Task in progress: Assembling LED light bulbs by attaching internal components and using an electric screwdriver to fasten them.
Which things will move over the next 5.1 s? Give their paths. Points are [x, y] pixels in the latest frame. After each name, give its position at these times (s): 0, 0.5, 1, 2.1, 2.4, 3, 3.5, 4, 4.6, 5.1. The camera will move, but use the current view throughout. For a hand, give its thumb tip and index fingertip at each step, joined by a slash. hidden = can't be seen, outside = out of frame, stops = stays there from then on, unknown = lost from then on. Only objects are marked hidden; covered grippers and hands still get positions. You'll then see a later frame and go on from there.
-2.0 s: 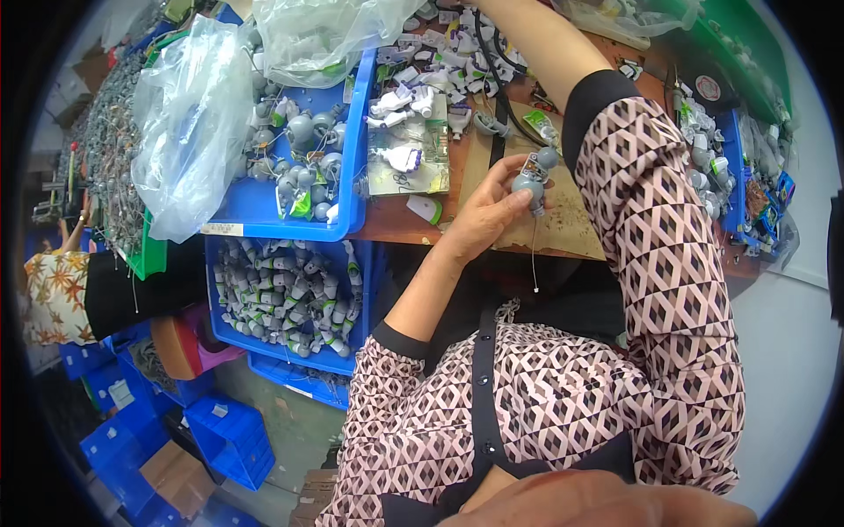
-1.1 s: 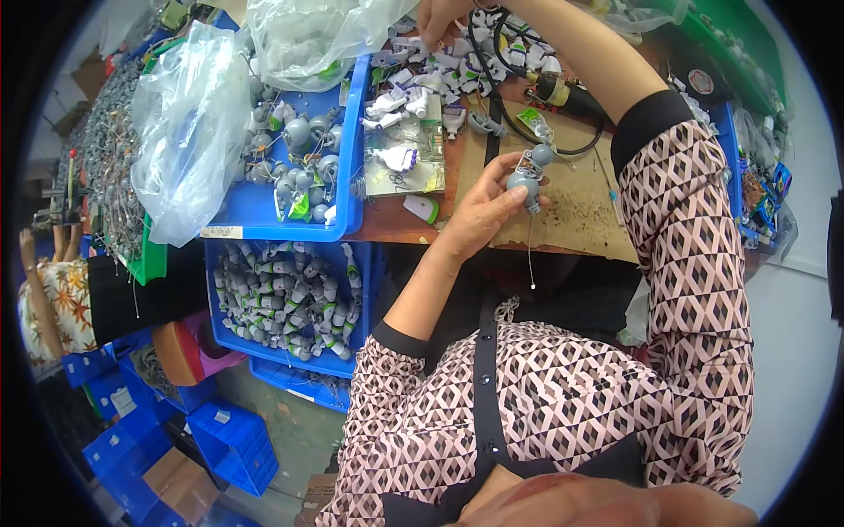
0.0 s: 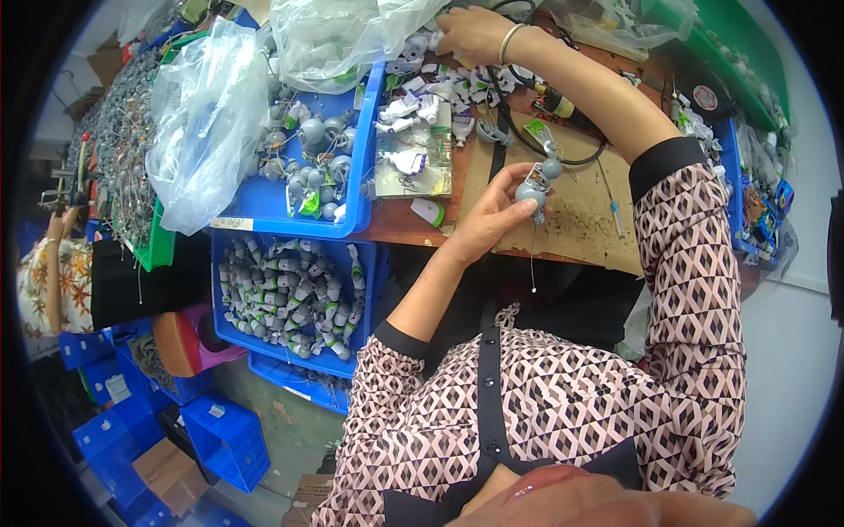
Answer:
grey ball-shaped assembly with wire: [537, 186] [557, 197] [558, 194] [558, 194] [558, 194] [540, 195] [543, 200] [549, 197] [539, 199] [528, 199]
white plastic cover with red dot: hidden hidden hidden hidden hidden [616, 172] [620, 173] [620, 173] [615, 174] [542, 198]
left hand: [534, 197]/[537, 164] [557, 208]/[551, 182] [533, 100]/[538, 89] [462, 36]/[465, 13] [527, 183]/[536, 159] [535, 208]/[529, 183] [536, 210]/[542, 181] [537, 205]/[551, 186] [521, 211]/[516, 186] [526, 210]/[519, 187]
right hand: [460, 54]/[456, 56] [480, 56]/[466, 49] [799, 249]/[803, 214] [542, 76]/[536, 65] [577, 78]/[567, 54] [611, 177]/[618, 162] [575, 197]/[577, 188] [577, 193]/[578, 179] [606, 186]/[609, 162] [546, 209]/[546, 184]

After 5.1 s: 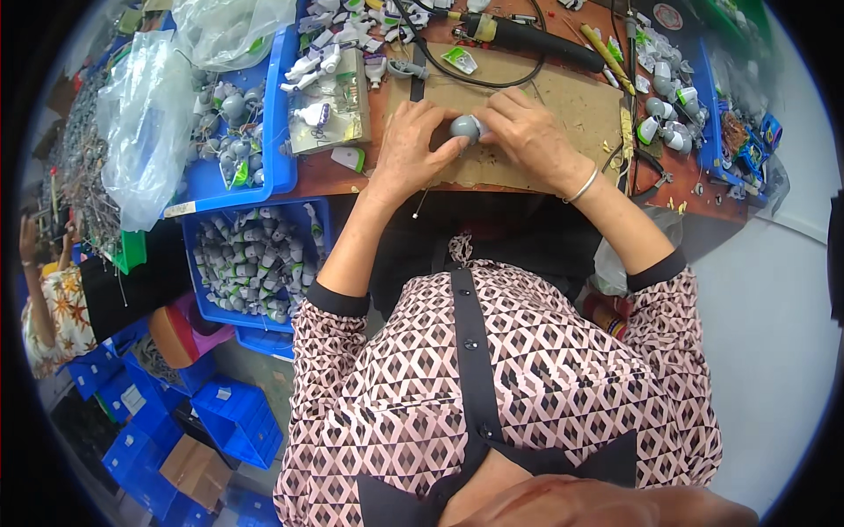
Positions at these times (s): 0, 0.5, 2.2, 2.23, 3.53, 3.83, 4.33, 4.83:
grey ball-shaped assembly with wire: [463, 129] [462, 129] [474, 131] [480, 131] [478, 119] [474, 123] [467, 122] [463, 129]
black electric screwdriver: [531, 40] [531, 40] outside [581, 5] [540, 9] [519, 7] [551, 32] [527, 42]
left hand: [463, 141]/[454, 118] [461, 144]/[456, 119] [469, 147]/[475, 118] [473, 148]/[480, 118] [480, 110]/[474, 93] [463, 97]/[455, 93] [466, 143]/[460, 108] [465, 146]/[460, 112]
right hand: [486, 137]/[481, 111] [486, 140]/[483, 117] outside outside outside outside [600, 27]/outside [538, 68]/[503, 13]

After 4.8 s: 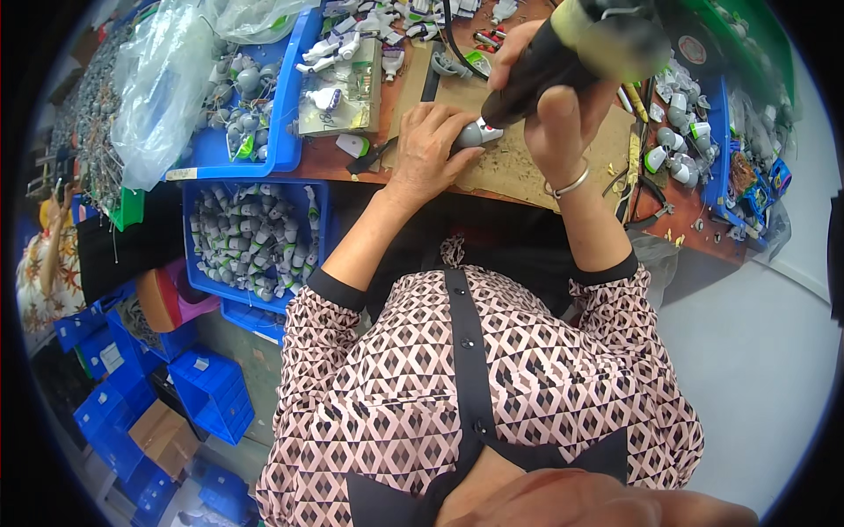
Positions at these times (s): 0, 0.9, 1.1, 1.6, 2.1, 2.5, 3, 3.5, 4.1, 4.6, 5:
grey ball-shaped assembly with wire: [475, 134] [474, 139] [471, 145] [476, 142] [478, 136] [461, 117] [419, 118] [419, 114] [461, 141] [464, 137] [462, 146]
white plastic cover with red dot: [488, 130] [489, 136] [489, 138] [490, 142] [490, 137] [470, 113] [424, 110] [422, 106] [469, 137] stops
black electric screwdriver: [554, 63] [564, 58] [571, 77] [576, 64] [563, 59] [625, 48] [533, 42] [544, 42] [582, 76] [622, 52] [584, 85]
left hand: [474, 152]/[474, 118] [473, 156]/[475, 119] [473, 160]/[476, 123] [472, 161]/[476, 124] [472, 155]/[473, 120] [452, 129]/[452, 112] [397, 119]/[442, 117] [390, 113]/[425, 109] [464, 156]/[457, 125] [462, 94]/[456, 70] [464, 161]/[459, 128]
right hand: [561, 92]/[534, 29] [582, 106]/[506, 60] [528, 128]/[517, 46] [580, 106]/[517, 42] [542, 98]/[505, 31] [715, 5]/outside [520, 48]/[535, 23] [526, 51]/[542, 19] [591, 89]/[573, 13] [684, 69]/outside [612, 138]/[579, 22]

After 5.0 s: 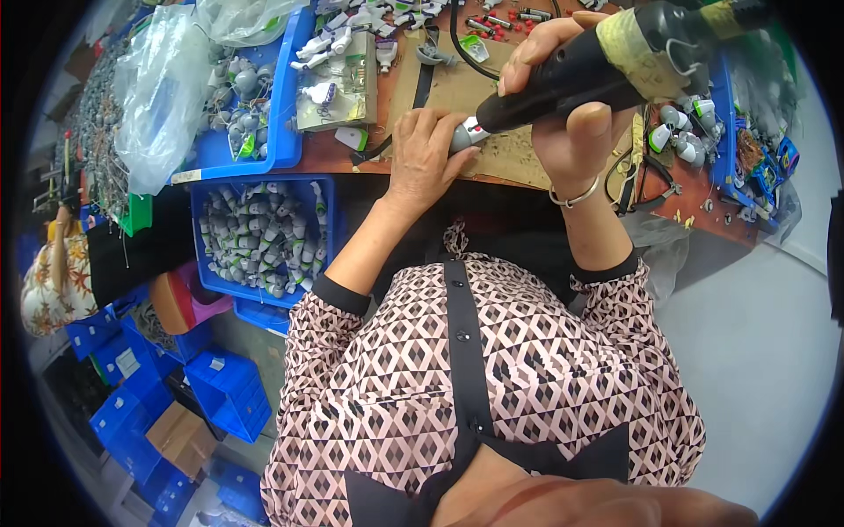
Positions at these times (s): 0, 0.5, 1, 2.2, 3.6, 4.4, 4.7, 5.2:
grey ball-shaped assembly with wire: [467, 134] [463, 139] [470, 136] [491, 140] [431, 133] [474, 141] [475, 149] [476, 155]
white plastic cover with red dot: [475, 129] [472, 134] hidden [496, 137] [434, 125] [477, 139] [480, 146] [482, 147]
black electric screwdriver: [580, 69] [557, 84] [528, 97] [577, 124] [554, 50] [598, 95] [595, 97] [563, 104]
left hand: [470, 150]/[464, 117] [470, 152]/[461, 121] [476, 148]/[468, 120] [499, 159]/[479, 132] [406, 126]/[454, 119] [475, 156]/[471, 129] [482, 159]/[474, 134] [486, 160]/[475, 132]
right hand: [610, 121]/[573, 5] [529, 142]/[531, 26] [467, 165]/[481, 56] [620, 194]/[565, 25] [546, 63]/[559, 31] [655, 50]/[622, 0] [585, 138]/[577, 27] [502, 177]/[536, 42]

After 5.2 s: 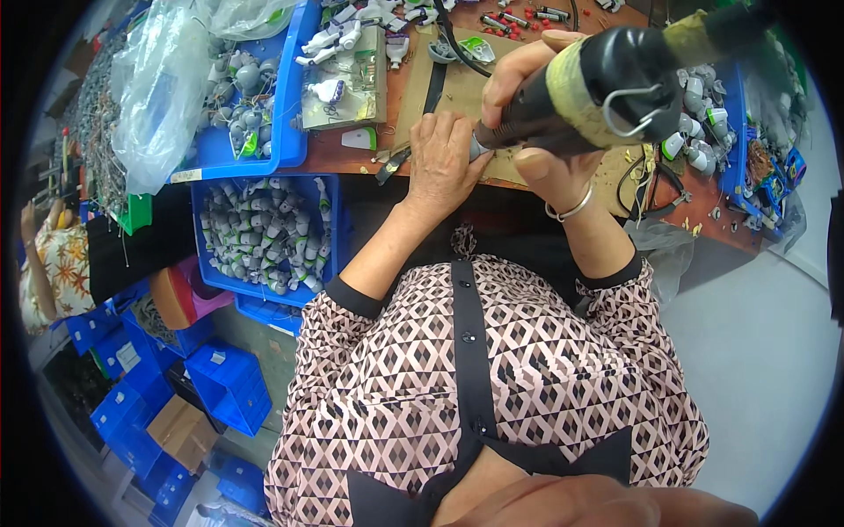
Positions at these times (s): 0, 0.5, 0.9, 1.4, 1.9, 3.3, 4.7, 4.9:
grey ball-shaped assembly with wire: [476, 146] [476, 150] [480, 144] [478, 144] [484, 141] [450, 114] [442, 122] [448, 123]
white plastic cover with red dot: [482, 139] [484, 140] [485, 142] [482, 140] [486, 136] [454, 110] [443, 113] [448, 115]
black electric screwdriver: [574, 96] [550, 112] [564, 79] [600, 108] [561, 116] [560, 45] [603, 75] [603, 75]
thin screwdriver with clear and blue handle: [586, 146] [586, 146] [586, 146] [586, 146] [586, 146] [586, 146] [522, 142] [521, 136]
left hand: [486, 151]/[476, 123] [492, 156]/[477, 126] [487, 155]/[475, 125] [487, 155]/[477, 125] [488, 151]/[477, 125] [456, 135]/[443, 100] [426, 114]/[452, 110] [434, 115]/[457, 110]
right hand: [514, 165]/[545, 34] [460, 164]/[522, 33] [514, 153]/[521, 42] [580, 183]/[592, 17] [500, 165]/[556, 13] [535, 44]/[554, 19] [524, 128]/[520, 117] [512, 133]/[508, 122]

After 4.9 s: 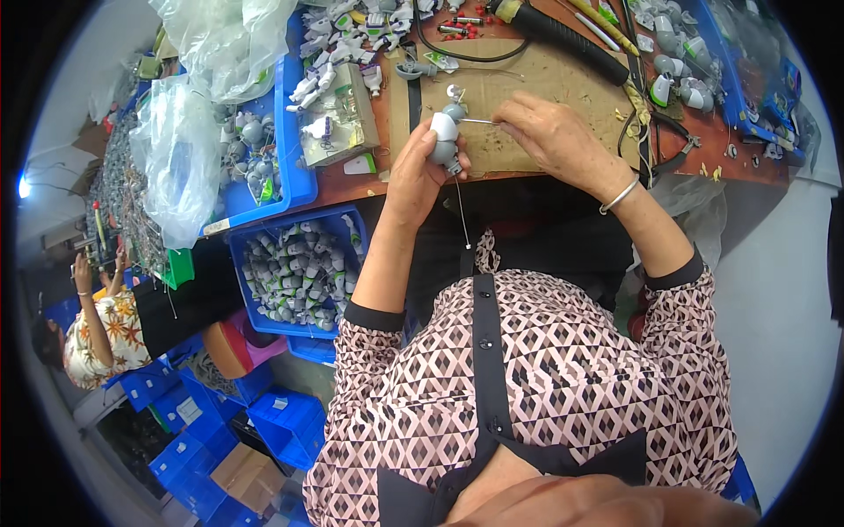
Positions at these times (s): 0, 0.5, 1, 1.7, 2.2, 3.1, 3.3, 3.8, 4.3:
grey ball-shaped assembly with wire: [446, 134] [454, 147] [446, 127] [454, 127] [432, 115] [435, 122] [438, 124] [450, 128] [456, 128]
white plastic cover with red dot: [443, 126] [457, 138] [445, 121] [477, 119] [495, 118] [455, 21] [450, 22] hidden hidden
thin screwdriver with clear and blue handle: [496, 123] [492, 132] [542, 67] [570, 77] stops
left hand: [428, 130]/[452, 120] [443, 136]/[461, 129] [456, 140]/[442, 107] [472, 149]/[441, 105] [415, 125]/[425, 102] [417, 134]/[425, 105] [421, 138]/[431, 107] [431, 142]/[446, 108] [434, 142]/[454, 107]
right hand: [508, 128]/[502, 118] [509, 134]/[505, 126] [544, 64]/[540, 53] [469, 126]/[466, 100] [492, 115]/[483, 104] [457, 29]/[454, 5] [450, 30]/[450, 8] outside outside

